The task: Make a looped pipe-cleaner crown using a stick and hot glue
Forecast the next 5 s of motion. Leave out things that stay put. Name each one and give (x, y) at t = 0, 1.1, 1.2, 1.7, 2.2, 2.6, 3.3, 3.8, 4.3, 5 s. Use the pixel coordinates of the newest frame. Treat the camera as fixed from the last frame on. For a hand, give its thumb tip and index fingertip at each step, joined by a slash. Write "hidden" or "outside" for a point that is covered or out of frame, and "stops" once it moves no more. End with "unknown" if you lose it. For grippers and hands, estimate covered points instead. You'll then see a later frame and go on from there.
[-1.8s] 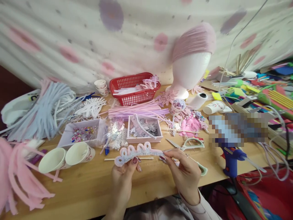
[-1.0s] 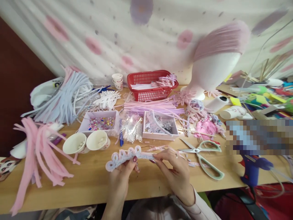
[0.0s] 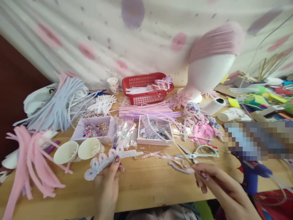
looped blue and pink pipe-cleaner piece: (109, 159) (163, 147) (163, 149) (161, 148) (161, 146) (163, 147) (162, 146) (158, 146) (156, 147) (155, 146)
wooden stick: (187, 156) (212, 154) (208, 155) (205, 156) (204, 152) (206, 155) (206, 156) (202, 153) (199, 154) (199, 152)
left hand: (124, 159)/(113, 160) (170, 153)/(168, 158) (170, 154)/(168, 158) (169, 151)/(167, 157) (167, 150)/(167, 157) (169, 149)/(169, 157) (168, 149)/(169, 155) (164, 149)/(164, 154) (160, 149)/(162, 153) (160, 150)/(160, 156)
right hand: (202, 175)/(194, 170) (217, 140)/(206, 156) (213, 138)/(203, 155) (207, 141)/(202, 157) (203, 151)/(198, 152) (206, 153)/(201, 155) (205, 153)/(200, 156) (200, 150)/(195, 153) (197, 152)/(193, 156) (197, 149)/(194, 153)

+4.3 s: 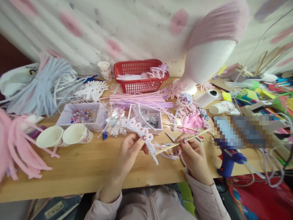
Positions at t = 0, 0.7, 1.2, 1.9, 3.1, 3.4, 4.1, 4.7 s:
looped blue and pink pipe-cleaner piece: (142, 134) (142, 132) (142, 132) (142, 133) (136, 133) (138, 134) stops
wooden stick: (183, 141) (183, 139) (184, 139) (184, 138) (171, 152) (164, 140) (166, 134) (166, 134)
left hand: (146, 136)/(148, 140) (147, 136)/(146, 142) (148, 137)/(147, 144) (146, 136)/(145, 142) (141, 134)/(140, 140) (144, 134)/(142, 141) (141, 137)/(141, 144) (143, 137)/(143, 143)
right hand: (181, 138)/(177, 142) (181, 136)/(179, 141) (182, 136)/(179, 139) (178, 133)/(178, 142) (162, 141)/(177, 153) (166, 131)/(173, 143) (158, 154)/(158, 148) (160, 153)/(160, 151)

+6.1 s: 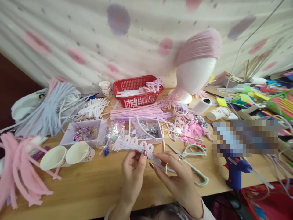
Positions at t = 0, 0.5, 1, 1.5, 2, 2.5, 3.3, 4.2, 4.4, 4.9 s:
looped blue and pink pipe-cleaner piece: (140, 149) (141, 147) (138, 147) (139, 146) (140, 145) (141, 147) (140, 145) (145, 150) (147, 152) (155, 161)
left hand: (147, 150)/(147, 155) (149, 149)/(148, 156) (143, 148)/(145, 155) (144, 147)/(144, 156) (144, 147)/(145, 155) (145, 149)/(147, 156) (143, 148)/(143, 154) (151, 151)/(149, 159) (154, 154)/(150, 162) (159, 168)/(159, 175)
right hand: (156, 162)/(153, 156) (156, 159)/(154, 154) (157, 161)/(158, 159) (168, 153)/(164, 156) (151, 159)/(150, 153) (154, 160)/(152, 156) (153, 160)/(150, 153) (179, 150)/(174, 172) (176, 153)/(168, 155) (160, 152)/(157, 151)

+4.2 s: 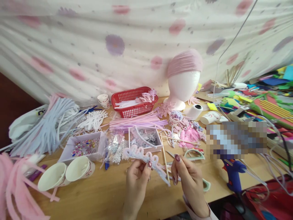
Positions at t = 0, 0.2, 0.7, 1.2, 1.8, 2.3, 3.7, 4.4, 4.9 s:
looped blue and pink pipe-cleaner piece: (146, 159) (148, 161) (156, 169) (156, 169) (158, 171) (153, 172) (144, 167) (145, 161) (152, 170)
left hand: (152, 159)/(150, 168) (154, 162)/(152, 171) (161, 176)/(161, 183) (157, 177)/(157, 186) (160, 179)/(161, 186) (155, 166)/(158, 174) (145, 159)/(147, 166) (146, 154)/(147, 162) (155, 166)/(157, 173)
right hand: (177, 156)/(175, 179) (175, 159)/(168, 162) (159, 160)/(156, 158) (163, 155)/(163, 162) (160, 158)/(160, 163) (160, 159)/(159, 165) (166, 161)/(170, 163) (179, 146)/(179, 166) (157, 156)/(160, 164)

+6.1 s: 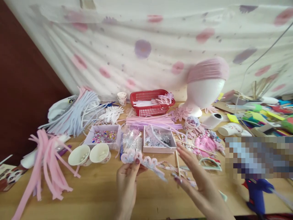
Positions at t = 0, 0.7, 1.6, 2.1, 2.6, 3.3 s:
looped blue and pink pipe-cleaner piece: (143, 162) (143, 155) (146, 154) (151, 150) (150, 159) (148, 159)
looped blue and pink pipe-cleaner piece: (156, 137) (156, 137) (166, 132) (170, 157) (154, 154) (153, 155)
left hand: (143, 160)/(142, 161) (139, 152)/(141, 155) (144, 149)/(143, 154) (154, 150)/(147, 148) (155, 159)/(151, 155) (150, 157)/(150, 155)
right hand: (176, 174)/(175, 151) (158, 168)/(157, 178) (167, 134)/(169, 141) (177, 164)/(173, 167) (165, 162)/(162, 165) (164, 165)/(162, 155)

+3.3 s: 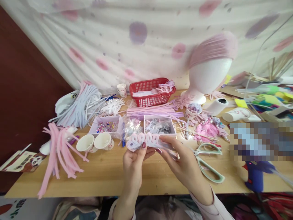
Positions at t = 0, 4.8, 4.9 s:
looped blue and pink pipe-cleaner piece: (144, 143) (105, 126) (105, 126)
looped blue and pink pipe-cleaner piece: (150, 140) (109, 123) (109, 123)
right hand: (160, 148)/(158, 139) (255, 137)/(276, 137) (253, 137)/(272, 137)

